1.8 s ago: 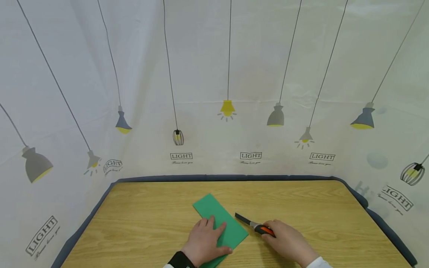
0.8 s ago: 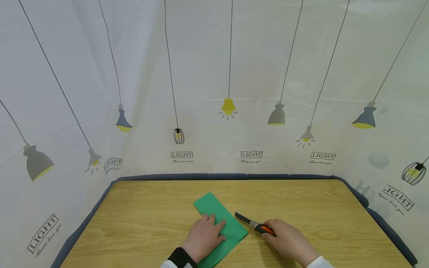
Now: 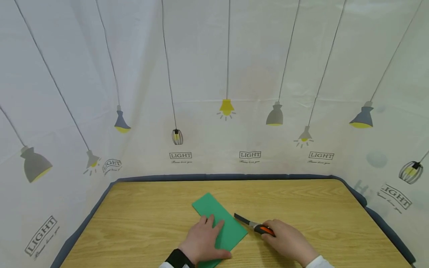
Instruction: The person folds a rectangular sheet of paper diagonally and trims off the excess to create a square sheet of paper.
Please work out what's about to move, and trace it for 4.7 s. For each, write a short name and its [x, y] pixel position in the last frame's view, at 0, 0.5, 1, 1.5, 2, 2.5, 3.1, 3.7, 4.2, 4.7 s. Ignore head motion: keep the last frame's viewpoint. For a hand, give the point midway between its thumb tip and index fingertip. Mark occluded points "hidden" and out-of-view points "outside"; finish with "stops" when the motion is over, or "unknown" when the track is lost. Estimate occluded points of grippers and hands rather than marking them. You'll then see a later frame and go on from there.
left hand: [228, 232] [229, 232] [229, 231] [224, 227] [225, 230] [227, 231] [225, 226] [221, 222] [220, 221] [224, 223]

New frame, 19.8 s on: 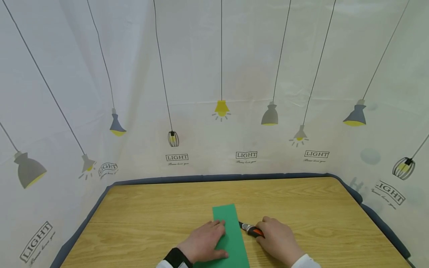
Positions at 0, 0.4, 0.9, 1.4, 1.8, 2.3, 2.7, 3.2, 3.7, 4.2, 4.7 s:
black and orange utility knife: [255, 232] [255, 232] [258, 231] [262, 231] [261, 231] [258, 228] [255, 226] [253, 223] [255, 223] [257, 223] [252, 221]
right hand: [254, 230] [254, 230] [257, 229] [260, 229] [259, 229] [256, 227] [253, 224] [251, 222] [253, 222] [255, 222] [251, 220]

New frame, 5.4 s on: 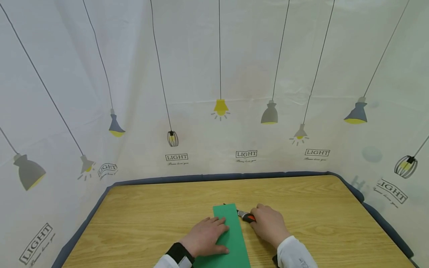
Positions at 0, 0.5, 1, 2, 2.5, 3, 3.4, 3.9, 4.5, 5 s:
black and orange utility knife: [250, 218] [254, 217] [261, 217] [301, 215] [302, 216] [303, 217] stops
right hand: [249, 217] [253, 217] [259, 216] [296, 214] [297, 216] [298, 216] [282, 209] [229, 233] [227, 239] [229, 238]

